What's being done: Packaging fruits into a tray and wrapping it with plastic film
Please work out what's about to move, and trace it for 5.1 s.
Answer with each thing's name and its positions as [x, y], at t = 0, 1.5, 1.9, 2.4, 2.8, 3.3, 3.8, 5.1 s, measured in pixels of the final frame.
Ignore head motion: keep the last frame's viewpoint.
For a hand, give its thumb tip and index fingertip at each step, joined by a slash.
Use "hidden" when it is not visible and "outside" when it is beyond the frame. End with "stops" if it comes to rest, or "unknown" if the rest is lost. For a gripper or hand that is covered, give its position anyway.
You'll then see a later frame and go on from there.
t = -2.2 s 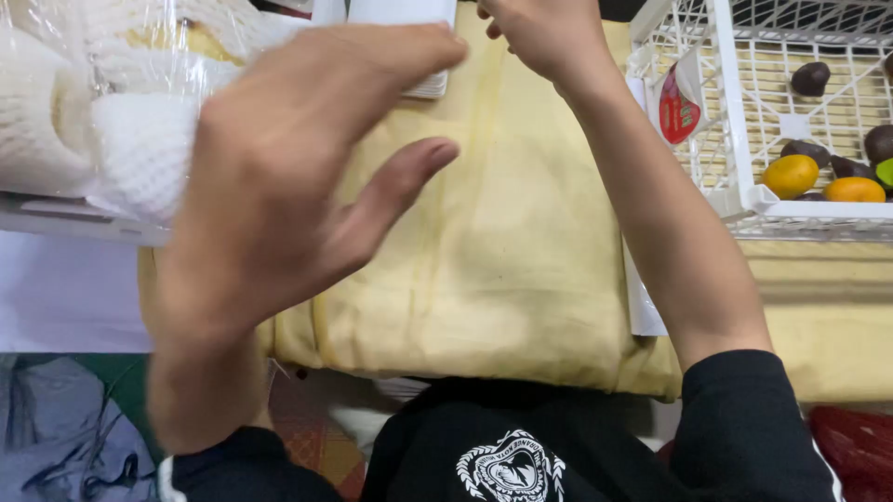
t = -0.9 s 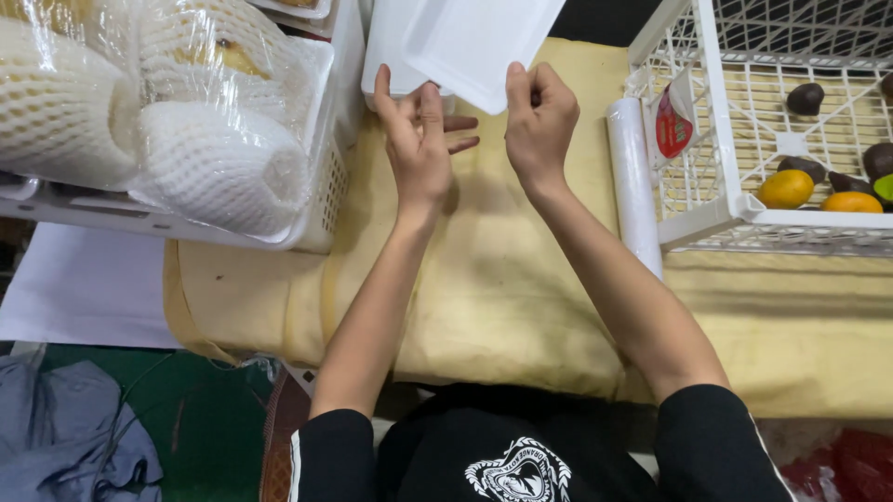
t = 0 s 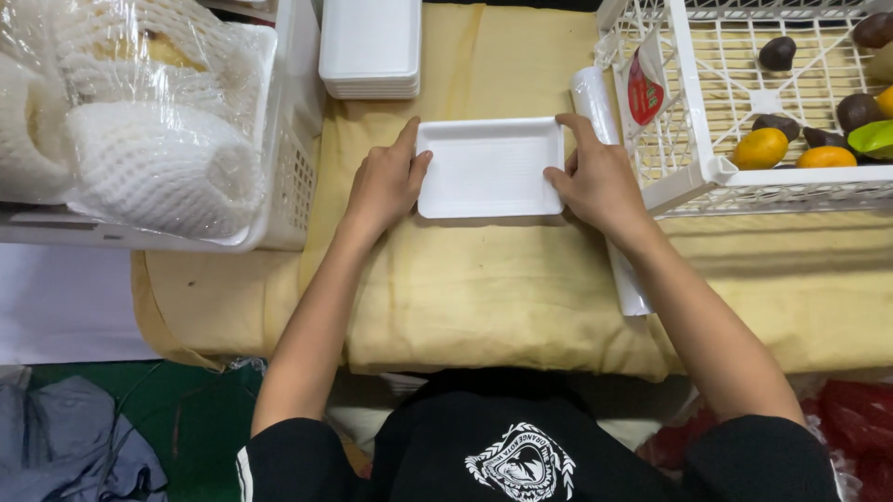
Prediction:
white foam tray: [490, 167] [483, 186] stops
brownish orange: hidden outside outside [736, 118] [596, 127] [460, 136] [445, 156] [442, 163]
left hand: [424, 156]/[416, 120] [417, 157]/[407, 127] [412, 161]/[405, 131] [398, 149]/[388, 117] [440, 132]/[439, 94] [484, 165]/[463, 108] [455, 184]/[441, 128] [448, 184]/[446, 135]

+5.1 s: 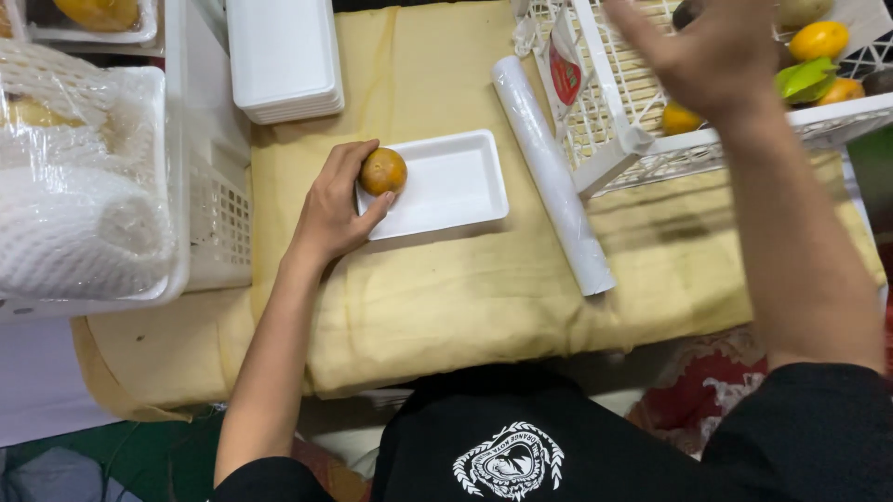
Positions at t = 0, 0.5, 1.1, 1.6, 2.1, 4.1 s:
bright yellow orange: [819, 40] [824, 40] outside [648, 29] [430, 121] [430, 173]
left hand: [387, 193]/[376, 144] [386, 199]/[373, 150] [388, 204]/[378, 150] [481, 143]/[476, 67] [427, 145]/[419, 87] [435, 192]/[434, 155]

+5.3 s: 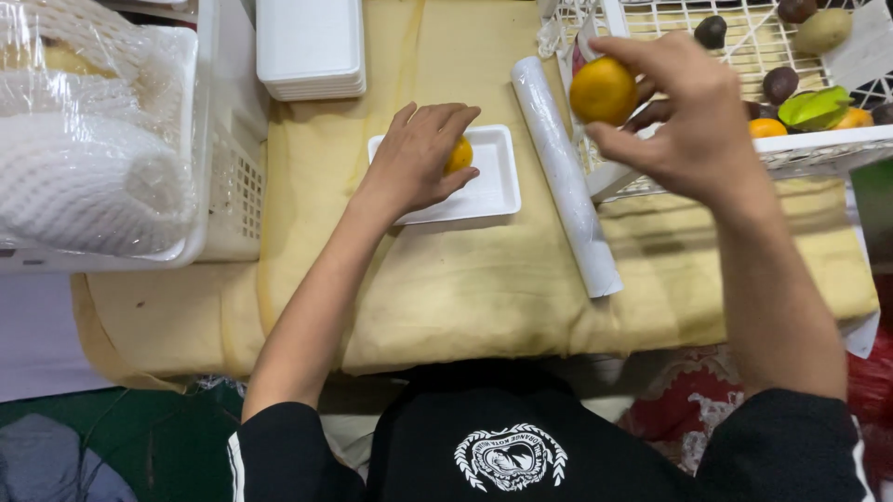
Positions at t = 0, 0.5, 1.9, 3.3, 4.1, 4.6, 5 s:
small orange: [603, 91] [494, 140] [493, 149] stops
dark pointed snake fruit: [717, 106] [717, 106] [717, 106] [407, 194] [399, 204] stops
left hand: [469, 172]/[474, 115] [462, 166]/[477, 116] [499, 174]/[501, 122] [397, 201]/[391, 170] [383, 219]/[377, 199] [400, 211]/[399, 202] [399, 211]/[397, 202]
right hand: [598, 122]/[594, 43] [491, 169]/[497, 114] [765, 52]/[783, 42] [418, 219]/[400, 166] [420, 217]/[406, 193] [761, 25]/[777, 32] [751, 94]/[775, 54]

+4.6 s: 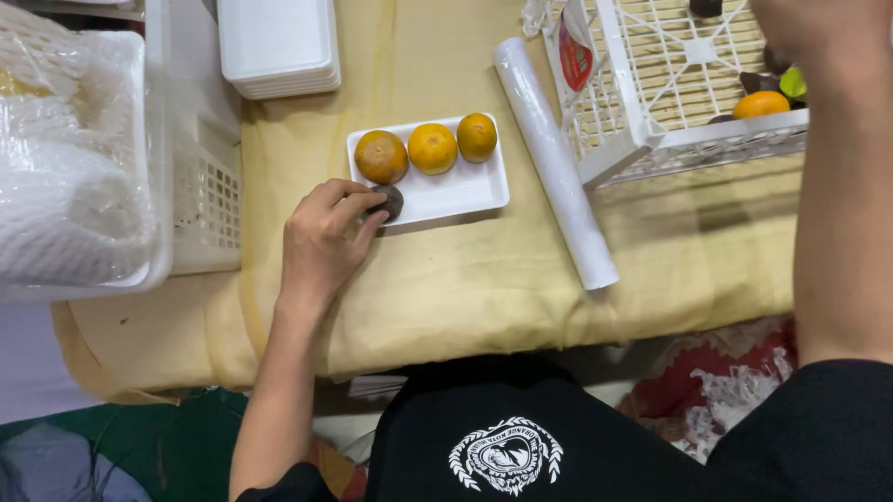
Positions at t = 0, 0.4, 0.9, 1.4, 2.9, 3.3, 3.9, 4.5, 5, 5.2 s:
dark pointed snake fruit: [385, 202] [385, 202] [386, 203] [379, 206] hidden hidden [368, 196] stops
brown snake fruit: [777, 59] [780, 54] outside [562, 106] [414, 199] stops
dark round snake fruit: [706, 7] [706, 7] [706, 7] [706, 7] [706, 7] [706, 7] outside [472, 185] [452, 189] [451, 188]
left hand: [382, 210]/[379, 201] [381, 209]/[378, 201] [381, 214]/[378, 201] [385, 191]/[384, 178] [421, 199]/[425, 199] [429, 199]/[428, 203] [423, 206]/[425, 206] [427, 208]/[424, 203] [427, 207]/[425, 202] [431, 206]/[430, 200]
right hand: outside [750, 61]/[775, 17] [757, 7]/outside [532, 149]/[588, 73] [591, 77]/[584, 71] outside outside [481, 195]/[490, 161] [451, 203]/[468, 181] [452, 208]/[463, 176]

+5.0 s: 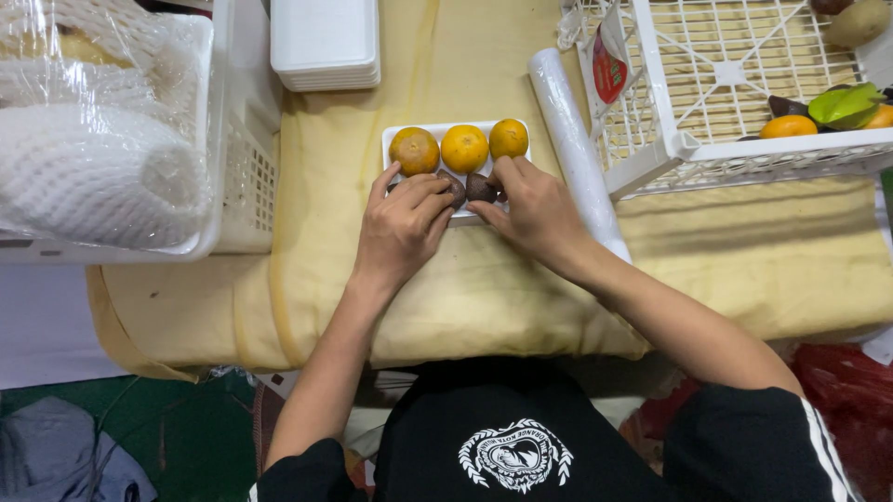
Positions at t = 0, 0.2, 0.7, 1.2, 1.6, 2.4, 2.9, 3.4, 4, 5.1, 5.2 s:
dark round snake fruit: [481, 188] [481, 187] [495, 191] [497, 197] [500, 192] [504, 180] [494, 188] [486, 195] stops
slim dark snake fruit: [745, 140] [745, 140] [745, 140] [745, 140] [699, 139] [578, 137] [541, 180] [513, 187] stops
left hand: [454, 205]/[452, 200] [458, 204]/[458, 198] [488, 188]/[477, 197] [472, 192]/[473, 199] [474, 191]/[482, 200] [564, 128]/[572, 120] [499, 190]/[493, 182] [483, 206]/[475, 192] [478, 197]/[477, 183] [543, 52]/[526, 73] [542, 55]/[526, 74]
right hand: [476, 203]/[495, 183] [478, 208]/[491, 177] [678, 101]/[669, 75] [813, 92]/[809, 58] [744, 150]/[731, 144] [585, 147]/[594, 123] [542, 194]/[550, 165] [508, 199]/[518, 175] [607, 206]/[609, 194] [585, 253]/[608, 202] [585, 251]/[608, 201]

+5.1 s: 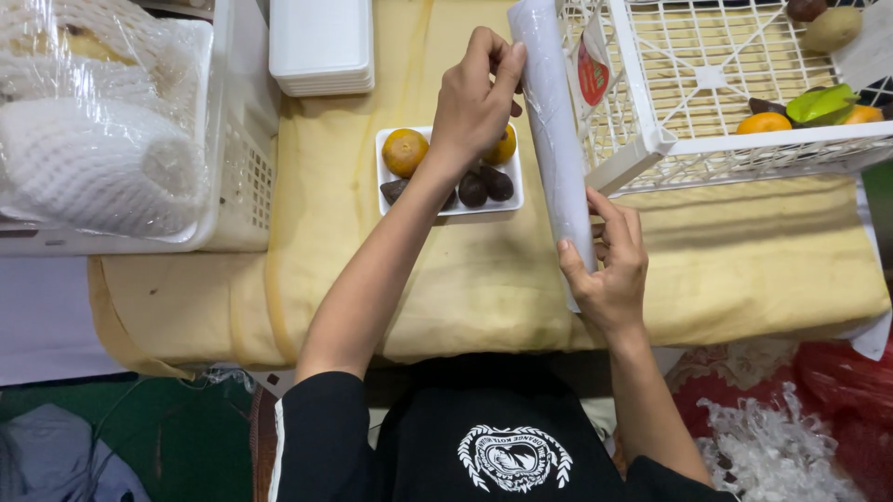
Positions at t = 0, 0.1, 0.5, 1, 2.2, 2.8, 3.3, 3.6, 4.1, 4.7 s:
roll of plastic film: [555, 151] [555, 150] [548, 150] [543, 167] [565, 134] [562, 132] [557, 123] [555, 122] [567, 121] [566, 129]
left hand: [520, 49]/[505, 70] [519, 51]/[505, 71] [495, 61]/[491, 78] [497, 44]/[495, 66] [524, 122]/[533, 124] [497, 117]/[504, 128] [521, 165]/[533, 167] [522, 159]/[531, 158] [510, 153]/[525, 165] [521, 139]/[523, 135]
right hand: [566, 242]/[588, 193] [566, 241]/[588, 192] [560, 241]/[583, 191] [523, 228]/[561, 153] [551, 144]/[566, 97] [540, 149]/[572, 107] [546, 130]/[573, 82] [543, 131]/[570, 85] [551, 126]/[587, 78] [575, 102]/[566, 58]

